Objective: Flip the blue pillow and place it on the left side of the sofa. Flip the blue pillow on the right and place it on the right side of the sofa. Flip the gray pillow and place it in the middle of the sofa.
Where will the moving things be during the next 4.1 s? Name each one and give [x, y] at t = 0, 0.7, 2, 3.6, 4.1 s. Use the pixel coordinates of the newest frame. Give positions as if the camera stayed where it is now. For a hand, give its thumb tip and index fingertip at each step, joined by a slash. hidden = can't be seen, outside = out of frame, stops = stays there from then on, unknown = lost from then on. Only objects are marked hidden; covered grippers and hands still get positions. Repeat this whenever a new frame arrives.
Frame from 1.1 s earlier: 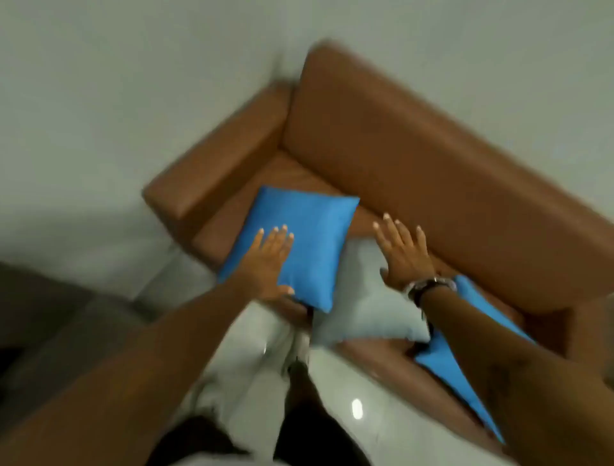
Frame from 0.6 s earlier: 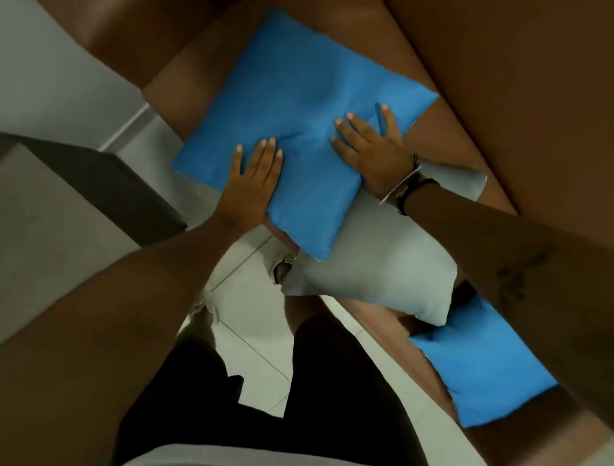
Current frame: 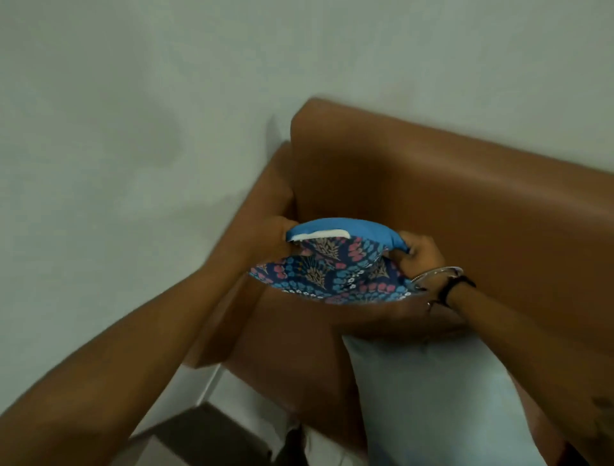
blue pillow with fan-patterned side: [331, 261] [338, 210] hidden [330, 222] [330, 222]
left hand: [298, 250]/[301, 240] [320, 182]/[312, 180] [607, 458]/outside [458, 379]/[483, 357] [382, 394]/[403, 379]
right hand: [388, 251]/[386, 251] [382, 209]/[382, 209] outside outside outside/[462, 455]

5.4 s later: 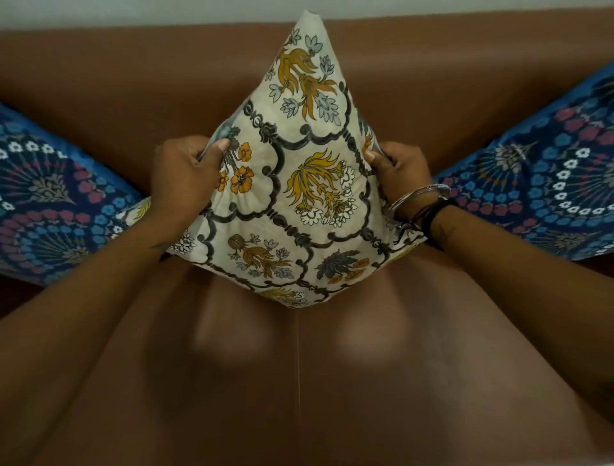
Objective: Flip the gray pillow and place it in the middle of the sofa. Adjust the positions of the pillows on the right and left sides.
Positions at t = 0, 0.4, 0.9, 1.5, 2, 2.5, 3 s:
blue pillow with fan-patterned side: [48, 197] [48, 197] [48, 197] [48, 197] [48, 197] [48, 197] [66, 188]
blue pillow with fan-patterned side: [549, 181] [549, 181] [549, 181] [593, 173] [590, 169] [599, 168] hidden
left hand: [221, 137]/[211, 170] [212, 125]/[207, 160] [197, 104]/[188, 92] [571, 190]/[546, 139] [572, 173]/[548, 126] [498, 164]/[456, 125] outside
right hand: [367, 152]/[371, 172] [362, 143]/[358, 151] [400, 130]/[396, 120] outside outside outside [21, 227]/[73, 149]

